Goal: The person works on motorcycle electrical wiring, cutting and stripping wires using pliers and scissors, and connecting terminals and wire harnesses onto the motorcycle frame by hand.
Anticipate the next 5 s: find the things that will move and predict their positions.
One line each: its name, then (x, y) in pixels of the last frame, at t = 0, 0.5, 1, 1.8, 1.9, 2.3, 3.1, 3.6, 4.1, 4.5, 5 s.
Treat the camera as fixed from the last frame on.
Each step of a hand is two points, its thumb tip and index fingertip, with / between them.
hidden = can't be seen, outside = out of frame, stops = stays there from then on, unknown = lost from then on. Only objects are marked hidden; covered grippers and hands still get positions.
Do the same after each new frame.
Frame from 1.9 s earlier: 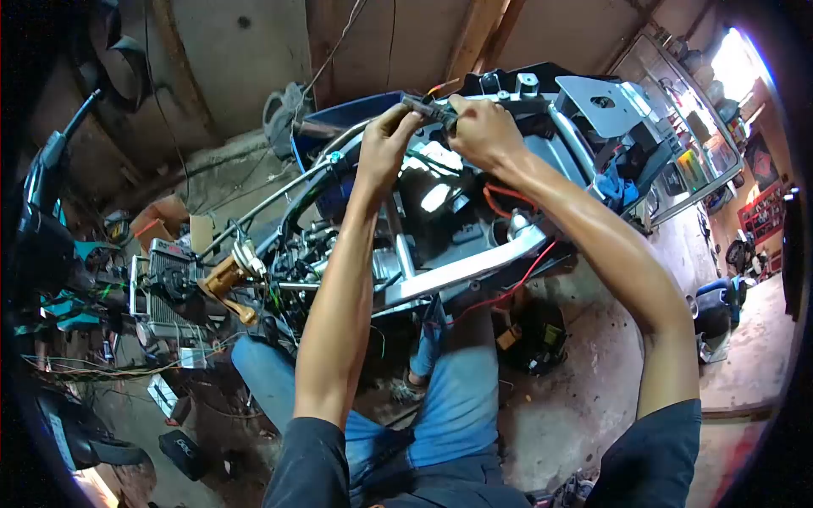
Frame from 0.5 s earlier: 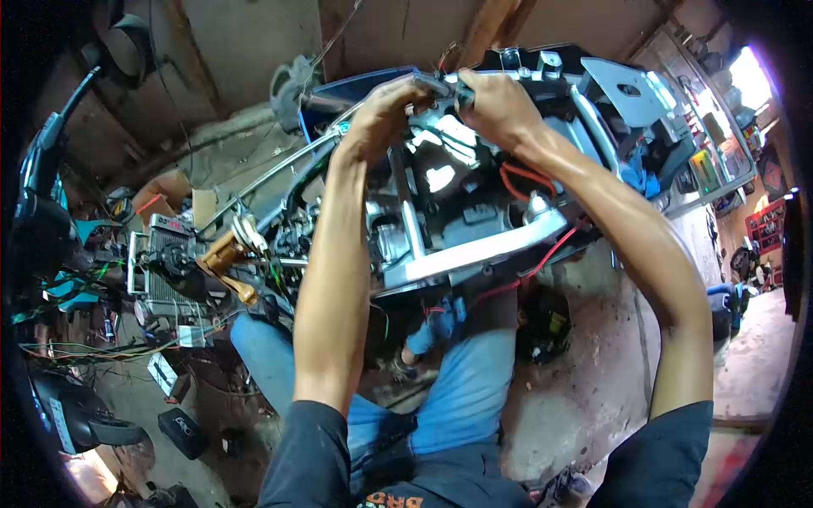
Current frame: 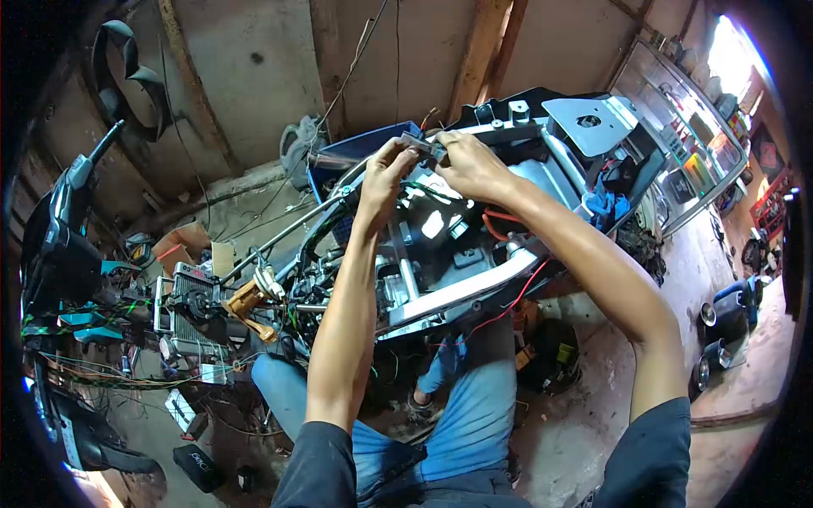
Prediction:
metal pliers with dark handles: (432, 150) (433, 148) (435, 147) (425, 151) (426, 151) (422, 152) (428, 148) (431, 147) (444, 144) (463, 134) (509, 88)
short orange-red wire piece: (428, 118) (437, 119) (431, 127) (410, 130) (408, 131) (400, 134) (409, 116) (415, 122) (450, 127) (465, 97) (487, 54)
left hand: (414, 151)/(418, 151) (423, 151)/(418, 155) (426, 155)/(419, 153) (399, 151)/(407, 146) (395, 152)/(407, 145) (390, 155)/(405, 152) (414, 150)/(413, 150) (423, 151)/(420, 152) stops
right hand: (440, 164)/(443, 150) (446, 163)/(452, 159) (450, 165)/(454, 163) (440, 152)/(420, 126) (442, 146)/(414, 123) (436, 144)/(425, 130) (440, 157)/(445, 139) (449, 158)/(452, 155) (441, 170)/(440, 165) (442, 140)/(438, 137) (495, 70)/(483, 73)

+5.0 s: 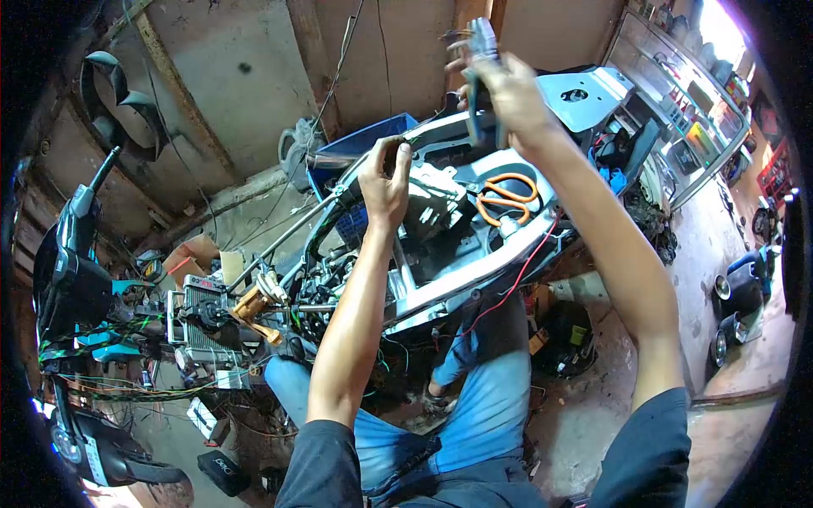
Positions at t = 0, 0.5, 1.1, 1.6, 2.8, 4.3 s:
metal pliers with dark handles: (483, 70) (610, 394) (541, 443) (542, 442) hidden hidden
orange-handled scissors: (490, 196) (490, 196) (490, 196) (490, 196) (490, 196) (494, 139)
right hand: (465, 54)/(455, 58) (612, 386)/(609, 374) (541, 452)/(546, 429) (542, 438)/(546, 431) (537, 424)/(541, 412) (476, 173)/(507, 130)

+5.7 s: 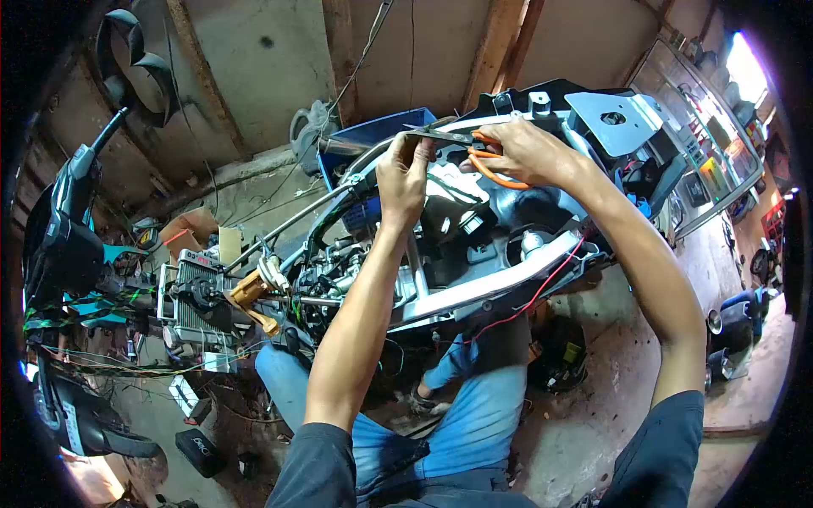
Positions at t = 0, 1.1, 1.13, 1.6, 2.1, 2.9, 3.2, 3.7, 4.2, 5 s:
orange-handled scissors: (478, 149) (480, 145) (480, 145) (467, 152) (466, 149) (474, 152) (493, 101) (673, 341) hidden hidden
left hand: (429, 140)/(429, 145) (420, 134)/(427, 133) (421, 134)/(428, 134) (424, 139)/(429, 139) (422, 136)/(424, 143) (427, 138)/(430, 140) (433, 140)/(433, 139) (366, 133)/(396, 120) (200, 213)/(228, 159) (334, 370)/(338, 362)
right hand: (468, 163)/(477, 140) (472, 165)/(491, 130) (471, 166)/(490, 131) (460, 167)/(481, 140) (458, 172)/(481, 149) (460, 169)/(489, 154) (484, 111)/(505, 108) (664, 329)/(645, 336) (506, 471)/(509, 474) (512, 472)/(515, 465)

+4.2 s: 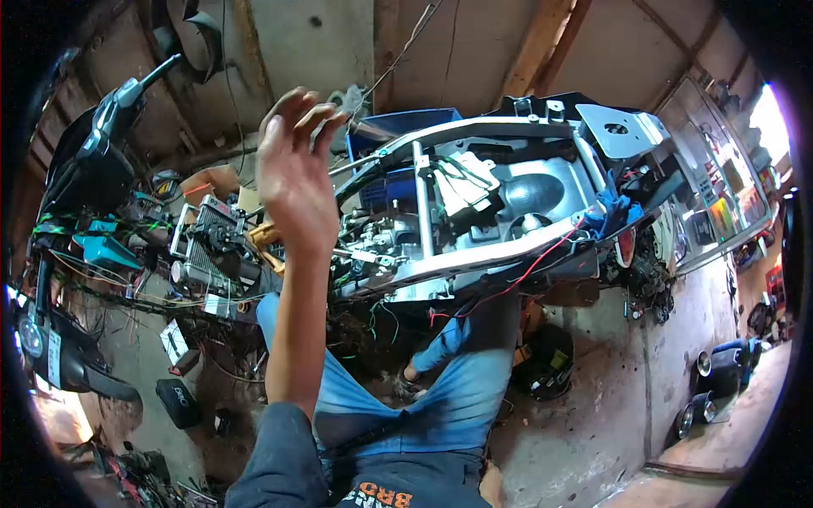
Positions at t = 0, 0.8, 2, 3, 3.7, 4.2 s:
black and green wire harness: (442, 159) (442, 159) (446, 140) (452, 149) (442, 147) (443, 148)
left hand: (267, 128)/(298, 95) (338, 304)/(343, 297) (446, 142)/(439, 133) (448, 157)/(452, 141) stops
right hand: (477, 465)/(480, 469) (483, 467)/(488, 461) (472, 139)/(468, 117) (467, 120)/(471, 119) (461, 138)/(459, 130) (458, 143)/(458, 132)

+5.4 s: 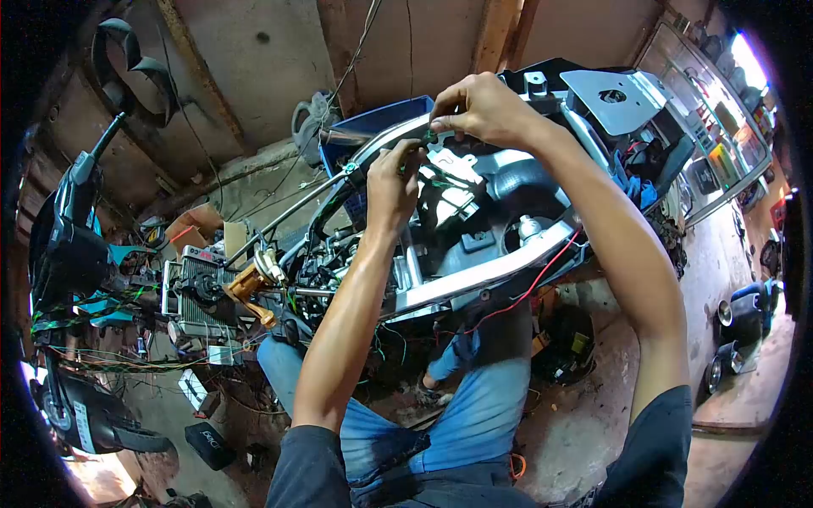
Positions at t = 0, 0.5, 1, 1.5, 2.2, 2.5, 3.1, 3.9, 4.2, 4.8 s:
black and green wire harness: (428, 142) (426, 135) (429, 140) (419, 145) (409, 143) (406, 144) (413, 148) (427, 140) stops
left hand: (422, 156)/(421, 146) (423, 153)/(419, 143) (426, 152)/(419, 146) (419, 152)/(411, 153) (414, 151)/(404, 150) (416, 152)/(404, 150) (415, 151)/(404, 152) (419, 158)/(413, 151) (422, 155)/(414, 152) (428, 155)/(423, 149)
right hand: (433, 129)/(436, 113) (429, 109)/(433, 97) (452, 131)/(447, 114) (436, 123)/(431, 119) (413, 137)/(416, 126) (410, 142)/(412, 132) (414, 142)/(420, 135) (434, 133)/(449, 122) (437, 119)/(447, 119) (442, 133)/(438, 121)

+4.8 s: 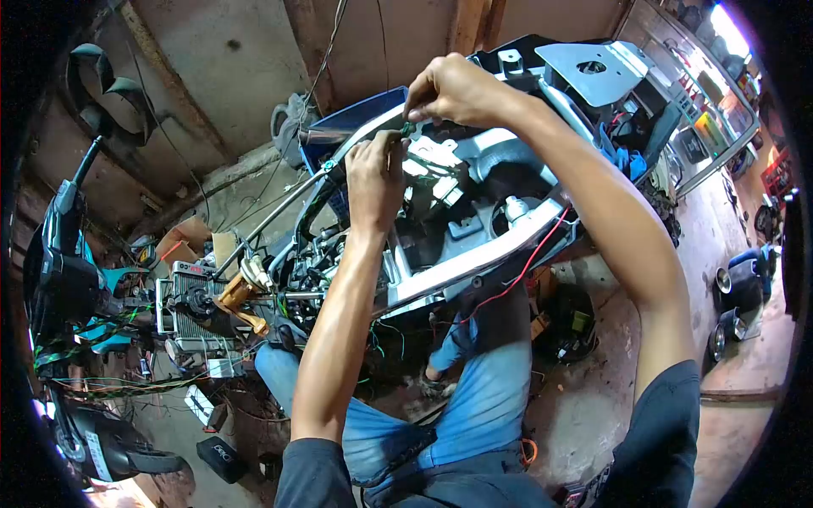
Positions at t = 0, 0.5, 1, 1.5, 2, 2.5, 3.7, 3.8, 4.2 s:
black and green wire harness: (406, 131) (401, 127) (389, 127) (383, 134) (383, 143) (372, 158) (373, 196) (372, 196) (370, 210)
left hand: (405, 143)/(399, 138) (398, 142)/(394, 132) (391, 139)/(377, 122) (377, 142)/(373, 130) (390, 163)/(383, 141) (361, 179)/(344, 175) (386, 206)/(373, 195) (386, 203)/(368, 198) (372, 211)/(354, 222)
right hand: (416, 119)/(411, 108) (396, 87)/(394, 79) (402, 124)/(395, 113) (403, 159)/(381, 147) (392, 154)/(371, 144) (384, 170)/(370, 153) (386, 191)/(369, 179) (385, 187)/(365, 180) (393, 192)/(372, 202)

